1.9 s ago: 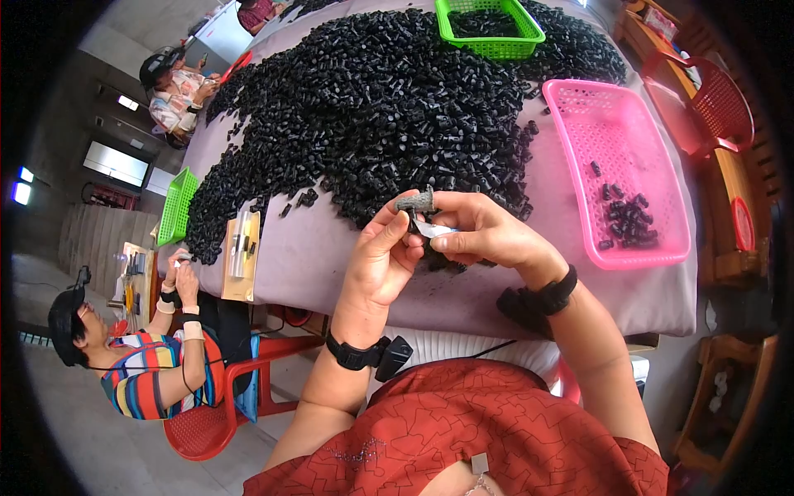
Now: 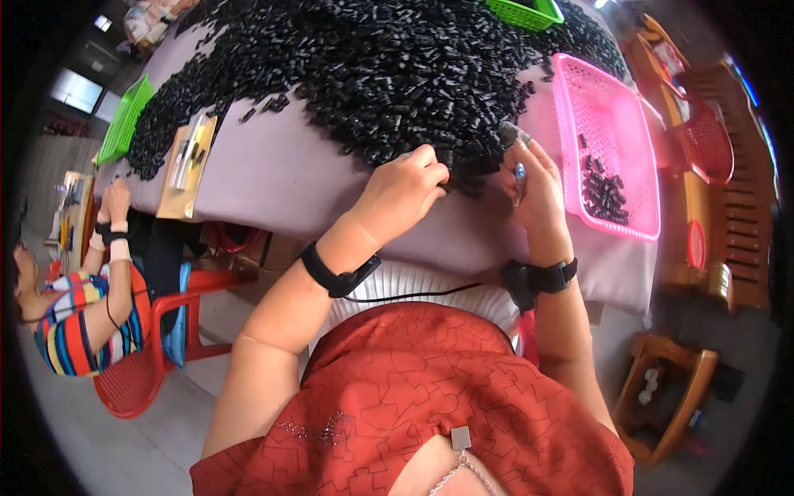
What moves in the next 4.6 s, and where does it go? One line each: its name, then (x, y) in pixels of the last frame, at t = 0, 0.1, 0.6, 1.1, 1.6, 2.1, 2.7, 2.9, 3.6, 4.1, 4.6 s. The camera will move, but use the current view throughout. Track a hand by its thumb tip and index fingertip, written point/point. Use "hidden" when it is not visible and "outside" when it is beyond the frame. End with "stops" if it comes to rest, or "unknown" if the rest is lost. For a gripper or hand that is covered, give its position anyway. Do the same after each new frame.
small trimming knife: (520, 177) (519, 178) (452, 191) (456, 191) (455, 214) (462, 206) (467, 204) (461, 216) (475, 190) (472, 190) (475, 199)
small black plastic part: (444, 185) (447, 182) (436, 200) (417, 188) (430, 189) (435, 193) (436, 196) (429, 195) (415, 176) (422, 177) (415, 173)
left hand: (437, 189)/(442, 177) (440, 187)/(442, 176) (434, 211)/(438, 201) (409, 184)/(417, 171) (422, 177)/(431, 164) (431, 180)/(444, 162) (434, 188)/(447, 164) (429, 180)/(442, 157) (407, 162)/(419, 154) (415, 170)/(428, 156) (409, 157)/(419, 153)
right hand: (519, 139)/(511, 139) (518, 141)/(509, 138) (447, 198)/(435, 187) (447, 205)/(439, 181) (452, 225)/(438, 175) (463, 217)/(440, 188) (468, 217)/(445, 194) (461, 228)/(439, 189) (475, 193)/(456, 179) (472, 193)/(452, 182) (475, 207)/(452, 175)

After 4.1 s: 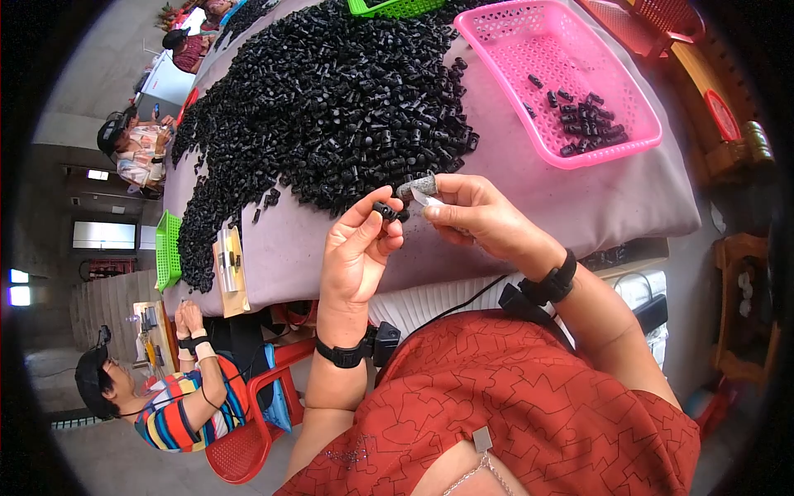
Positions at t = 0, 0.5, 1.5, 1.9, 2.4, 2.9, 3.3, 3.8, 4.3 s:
small trimming knife: (429, 202) (427, 213) (421, 233) (421, 230) (420, 227) (423, 211) (421, 228) (422, 226) (427, 217)
small black plastic part: (386, 212) (377, 213) (395, 220) (398, 220) (401, 220) (402, 215) stops
left hand: (373, 212)/(385, 191) (362, 204)/(376, 193) (385, 212)/(393, 189) (388, 208)/(392, 189) stops
right hand: (427, 206)/(411, 203) (425, 221)/(401, 201) (421, 244)/(400, 221) (424, 245)/(395, 210) (422, 236)/(404, 227) (421, 221)/(407, 223) (422, 237)/(396, 215) (422, 234)/(399, 220) (426, 224)/(402, 214)

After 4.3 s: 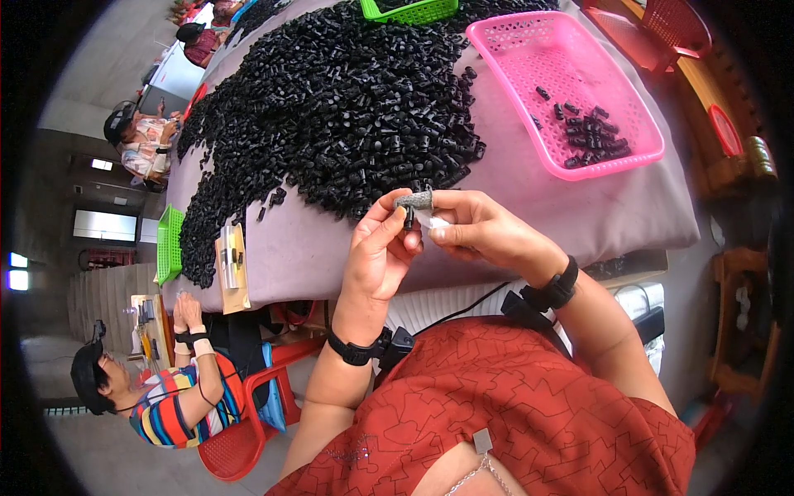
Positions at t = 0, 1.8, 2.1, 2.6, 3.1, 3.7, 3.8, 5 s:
small trimming knife: (433, 222) (461, 194) (446, 194) (440, 208) (431, 227) (432, 225) (432, 225) (439, 206)
small black plastic part: hidden (410, 218) (407, 220) (409, 203) (409, 215) (413, 215) (413, 215) (397, 209)
left hand: (399, 209)/(406, 193) (406, 222)/(407, 215) (411, 227)/(408, 215) (401, 210)/(402, 200) (394, 207)/(401, 194) (399, 208)/(403, 193) (399, 208)/(403, 194) (386, 206)/(396, 190)
right hand: (432, 229)/(409, 218) (449, 186)/(441, 184) (443, 196)/(435, 193) (435, 215)/(426, 202) (430, 232)/(408, 200) (430, 232)/(407, 200) (430, 232)/(408, 200) (434, 208)/(430, 210)

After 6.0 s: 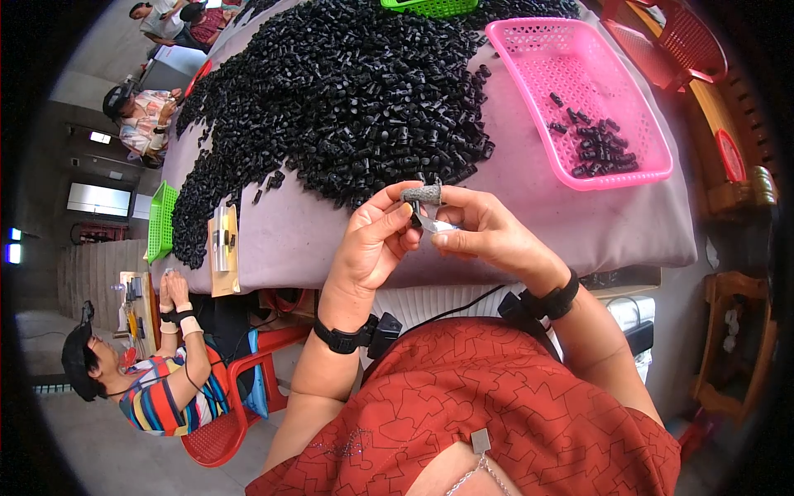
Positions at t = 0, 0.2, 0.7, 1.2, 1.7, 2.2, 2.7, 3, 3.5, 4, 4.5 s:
small trimming knife: (439, 227) (440, 217) (439, 226) (440, 224) (443, 219) (446, 211) (485, 213) (492, 203) (477, 211) (459, 191) (427, 202)
small black plastic part: (416, 215) (419, 217) (415, 210) (415, 211) (420, 212) (424, 213) (537, 125) hidden hidden hidden hidden
small black plastic part: hidden hidden hidden hidden hidden hidden hidden hidden (377, 210) (376, 212) (381, 178)
left hand: (405, 206)/(415, 185) (409, 207)/(420, 185) (405, 197)/(419, 177) (408, 201)/(419, 178) (410, 200)/(421, 177) (416, 202)/(430, 178) (517, 126)/(523, 106) (464, 117)/(472, 99) (371, 209)/(372, 202) (383, 219)/(376, 207) (372, 175)/(384, 160)
right hand: (436, 235)/(412, 204) (436, 226)/(413, 202) (436, 234)/(412, 199) (438, 234)/(411, 200) (439, 226)/(417, 202) (441, 217)/(423, 207) (471, 171)/(465, 177) (480, 161)/(468, 159) (460, 182)/(451, 179) (450, 197)/(441, 189) (422, 219)/(419, 187)

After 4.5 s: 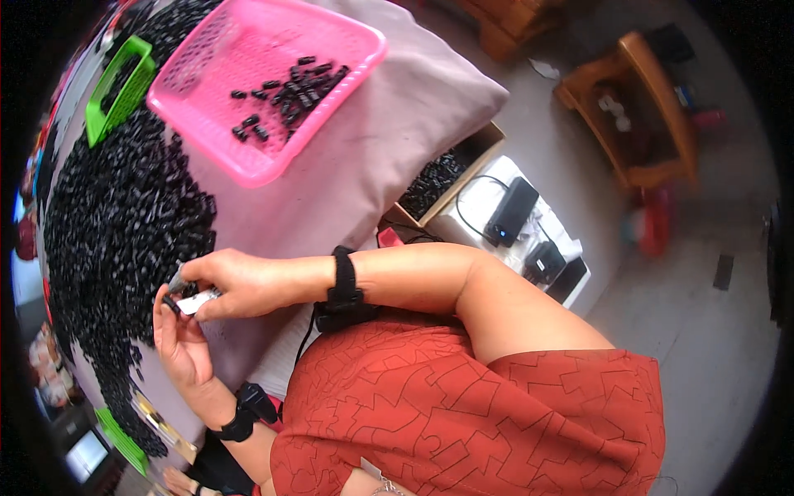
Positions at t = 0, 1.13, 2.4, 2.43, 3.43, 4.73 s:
small trimming knife: (198, 300) (210, 308) (211, 306) (212, 305) (207, 284) (209, 308)
small black plastic part: (171, 303) (201, 308) (208, 313) (208, 313) (186, 313) (206, 317)
left hand: (162, 309)/(163, 285) (188, 311)/(188, 289) (194, 315)/(194, 291) (195, 316)/(195, 291) (174, 321)/(177, 293) (193, 316)/(193, 289)
right hand: (203, 319)/(186, 293) (216, 324)/(186, 300) (215, 320)/(196, 307) (215, 318)/(197, 307) (204, 293)/(200, 290) (207, 321)/(192, 311)

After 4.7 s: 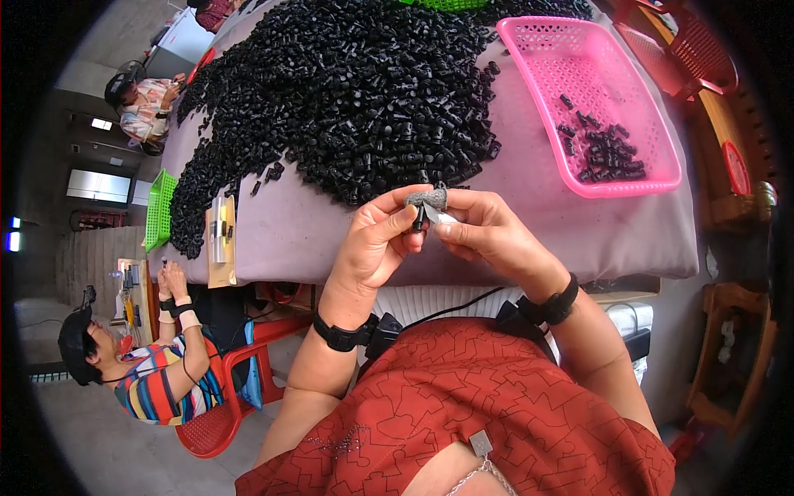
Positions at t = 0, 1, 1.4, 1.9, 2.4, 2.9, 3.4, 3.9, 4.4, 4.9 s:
small trimming knife: (442, 218) (443, 218) (480, 195) (484, 201) (481, 207) (479, 202) (474, 202) (462, 196) (464, 198) (430, 214)
small black plastic part: (418, 218) (421, 218) (447, 142) hidden hidden hidden hidden hidden hidden hidden
small black plastic part: hidden hidden hidden hidden hidden hidden hidden hidden (384, 215) (405, 198)
left hand: (412, 207)/(426, 188) (414, 208)/(427, 185) (429, 138)/(443, 124) (448, 129)/(455, 114) (373, 198)/(372, 190) (377, 195)/(373, 189) (378, 194)/(386, 186) (369, 207)/(374, 193) (356, 202)/(365, 190) (385, 202)/(390, 192)
right hand: (437, 226)/(414, 203) (439, 225)/(416, 203) (473, 174)/(461, 162) (475, 172)/(462, 157) (469, 184)/(459, 169) (465, 185)/(456, 165) (464, 196)/(456, 171) (456, 202)/(450, 182) (454, 205)/(447, 179) (425, 226)/(416, 199)

